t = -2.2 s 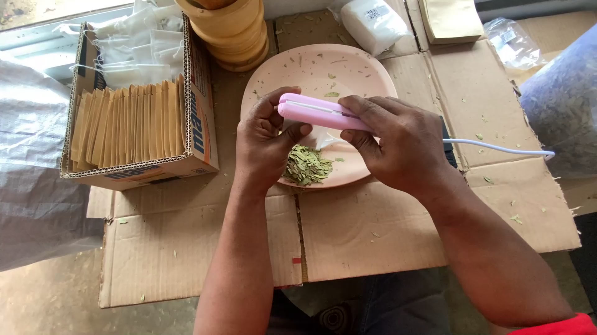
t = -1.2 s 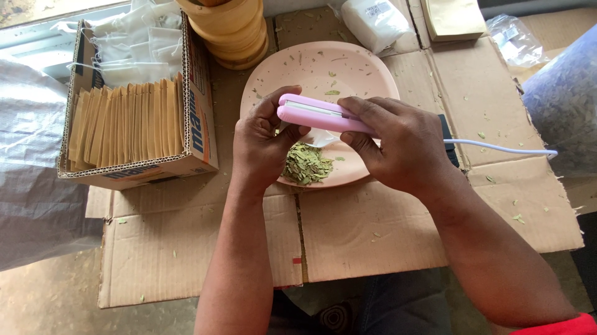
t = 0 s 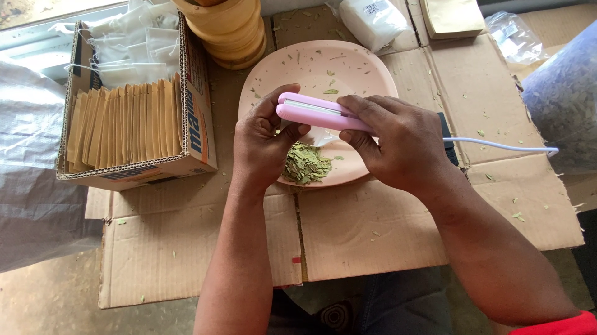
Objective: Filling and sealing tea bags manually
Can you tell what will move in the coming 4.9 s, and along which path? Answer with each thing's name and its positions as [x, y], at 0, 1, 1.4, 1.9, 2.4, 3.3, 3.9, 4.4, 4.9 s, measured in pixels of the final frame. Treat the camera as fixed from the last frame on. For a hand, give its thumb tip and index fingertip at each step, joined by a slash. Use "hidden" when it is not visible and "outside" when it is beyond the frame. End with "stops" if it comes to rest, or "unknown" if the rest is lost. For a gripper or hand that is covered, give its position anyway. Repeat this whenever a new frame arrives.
left hand: [310, 126]/[294, 87] [305, 125]/[300, 100] [303, 125]/[298, 104] [304, 126]/[299, 103] stops

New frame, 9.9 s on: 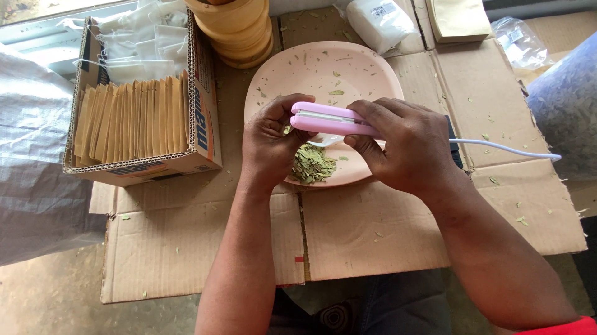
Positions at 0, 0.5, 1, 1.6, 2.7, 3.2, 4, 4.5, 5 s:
pink hair straightener: [352, 122] [353, 121] [354, 121] [355, 122] [355, 121] [398, 78] [483, 89] [492, 95] [492, 95]
white filled tea bag: hidden hidden hidden hidden hidden [314, 120] [307, 116] [284, 192] [286, 183]
left hand: [323, 128]/[312, 98] [323, 129]/[312, 100] [322, 129]/[310, 99] [323, 129]/[312, 98] [323, 128]/[311, 98] [313, 124]/[306, 98] [295, 103]/[296, 104] [273, 173]/[278, 171] [273, 172]/[268, 166]
right hand: [343, 133]/[349, 108] [344, 131]/[349, 109] [344, 130]/[350, 110] [345, 131]/[351, 111] [344, 131]/[351, 111] [390, 97]/[402, 48] [462, 101]/[480, 101] [492, 58]/[504, 52] [465, 20]/[495, 18]

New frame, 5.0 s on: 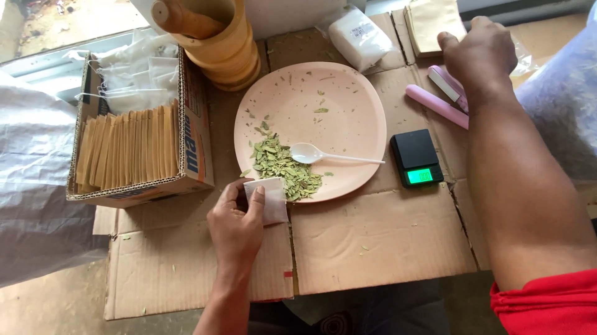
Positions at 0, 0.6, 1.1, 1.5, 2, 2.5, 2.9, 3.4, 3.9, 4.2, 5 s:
brown paper envelope: [435, 24] [441, 21] [374, 39] [272, 123] [285, 160] [280, 173] [280, 167] [257, 119] [273, 134] [286, 131] [288, 125]
left hand: [260, 189]/[256, 182] [261, 192]/[237, 173] [265, 161]/[251, 134] [266, 125]/[245, 98] [275, 148]/[269, 128] [279, 162]/[275, 137] [276, 157]/[266, 138] [270, 137]/[233, 109] [255, 137]/[209, 104] [263, 137]/[236, 109] [272, 140]/[223, 106]
right hand: [443, 33]/[473, 29] [457, 29]/[471, 30] [396, 66]/[412, 60] [304, 150]/[313, 141] [320, 146]/[324, 122] [311, 155]/[311, 139] [317, 152]/[317, 134] [304, 157]/[321, 112] [313, 153]/[315, 126] [314, 150]/[327, 107] [328, 134]/[347, 100]

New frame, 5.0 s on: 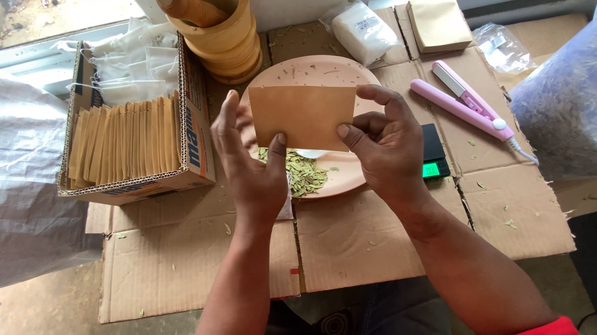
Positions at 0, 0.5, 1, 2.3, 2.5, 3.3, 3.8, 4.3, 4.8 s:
white filled tea bag: [286, 205] [286, 205] [286, 205] [286, 205] [286, 205] [286, 205] [286, 205] [262, 214] [340, 130]
brown paper envelope: [302, 117] [295, 135] [298, 139] [311, 141] [309, 142] [263, 157] [236, 167] [233, 174] [264, 152]
left hand: [280, 135]/[232, 98] [314, 163]/[304, 104] [308, 151]/[294, 102] [322, 146]/[301, 104] [318, 149]/[298, 108] [278, 169]/[271, 120] [256, 184]/[254, 130] [251, 194]/[256, 136] [265, 178]/[274, 123]
right hand: [339, 128]/[358, 93] [324, 143]/[344, 140] [319, 151]/[323, 142] [323, 148]/[309, 144] [323, 149]/[313, 154] [342, 128]/[326, 124] [265, 196]/[268, 173] [265, 185]/[273, 178] [353, 105]/[355, 102]

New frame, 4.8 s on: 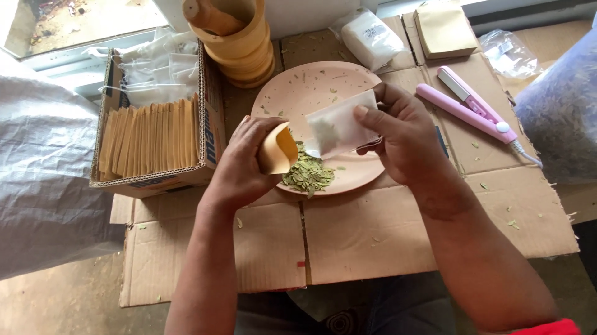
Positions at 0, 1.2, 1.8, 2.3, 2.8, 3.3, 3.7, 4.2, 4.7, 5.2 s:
white filled tea bag: [342, 125] [333, 135] [331, 135] [334, 133] [336, 133] [333, 134] [332, 136] [331, 143] [317, 151] [330, 169]
brown paper envelope: [275, 150] [290, 151] [289, 150] [291, 148] [294, 150] [295, 148] [295, 149] [297, 150] [290, 154] [301, 169]
left hand: [276, 174]/[285, 123] [289, 178]/[297, 122] [290, 177]/[294, 119] [290, 175]/[294, 118] [290, 177]/[296, 120] [291, 177]/[295, 117] [292, 176]/[295, 117] [292, 177]/[299, 118] [308, 188]/[301, 121] [309, 191]/[322, 139]
right hand: [358, 106]/[360, 104] [342, 120]/[343, 119] [341, 121]/[344, 122] [328, 132]/[340, 122] [318, 141]/[337, 130] [314, 141]/[332, 134] [318, 144]/[333, 135] [318, 149]/[335, 138] [347, 158]/[331, 129] [343, 166]/[319, 172]

